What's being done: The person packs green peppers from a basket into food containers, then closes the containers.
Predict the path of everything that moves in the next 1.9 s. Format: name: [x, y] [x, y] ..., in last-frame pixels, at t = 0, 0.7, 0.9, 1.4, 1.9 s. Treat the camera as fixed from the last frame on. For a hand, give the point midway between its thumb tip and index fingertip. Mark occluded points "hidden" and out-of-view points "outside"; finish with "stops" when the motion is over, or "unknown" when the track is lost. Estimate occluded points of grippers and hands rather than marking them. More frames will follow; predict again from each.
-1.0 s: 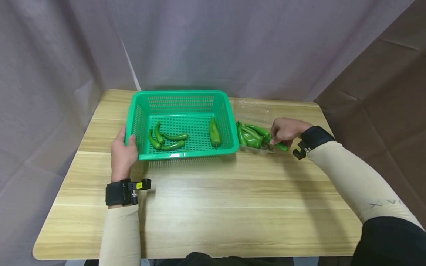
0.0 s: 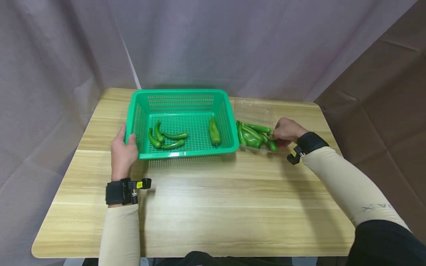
right hand: [277, 140] [280, 131] [275, 134] [273, 133] [269, 131]

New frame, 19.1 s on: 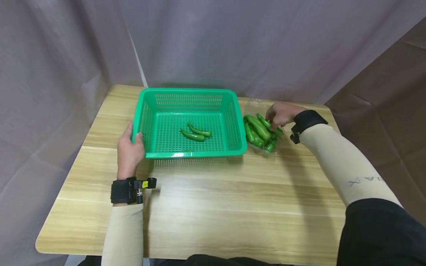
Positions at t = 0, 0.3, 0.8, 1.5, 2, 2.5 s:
right hand: [274, 124] [271, 123] [271, 119] [267, 120] [265, 116] [219, 104]

